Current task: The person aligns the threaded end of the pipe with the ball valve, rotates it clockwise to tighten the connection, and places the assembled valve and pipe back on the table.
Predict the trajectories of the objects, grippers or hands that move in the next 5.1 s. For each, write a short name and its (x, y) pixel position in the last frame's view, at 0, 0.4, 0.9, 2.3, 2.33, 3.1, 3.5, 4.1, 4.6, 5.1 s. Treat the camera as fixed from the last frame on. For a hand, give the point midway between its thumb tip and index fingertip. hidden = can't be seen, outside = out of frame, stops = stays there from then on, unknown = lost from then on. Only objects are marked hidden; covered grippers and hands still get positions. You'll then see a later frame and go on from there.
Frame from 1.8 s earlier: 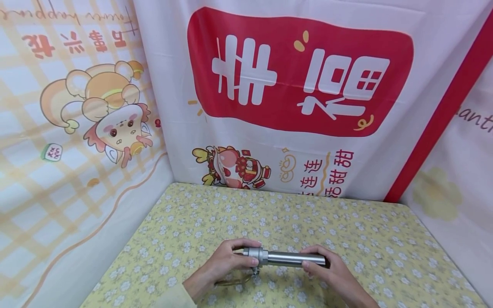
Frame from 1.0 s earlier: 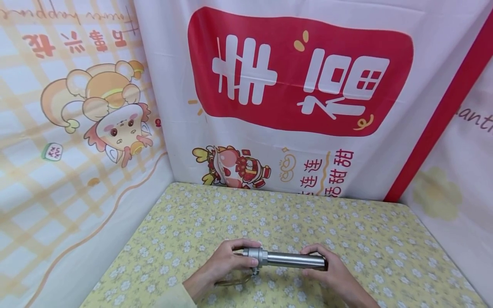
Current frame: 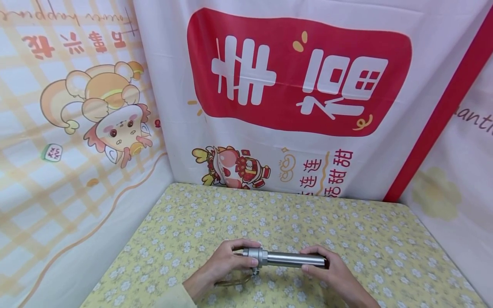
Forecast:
metal ball valve: (253, 257) (253, 257) (253, 257) (253, 257) (252, 258) (240, 240) (234, 224) (231, 209) stops
threaded steel pipe: (296, 260) (296, 260) (297, 260) (294, 262) (294, 262) (272, 250) (261, 231) (255, 216) (253, 214) (253, 213)
left hand: (256, 251) (256, 251) (256, 251) (256, 254) (256, 253) (246, 244) (236, 228) (233, 213) (232, 210) (231, 209)
right hand: (296, 256) (297, 255) (296, 254) (293, 263) (292, 263) (274, 253) (263, 235) (257, 221) (256, 217) (257, 217)

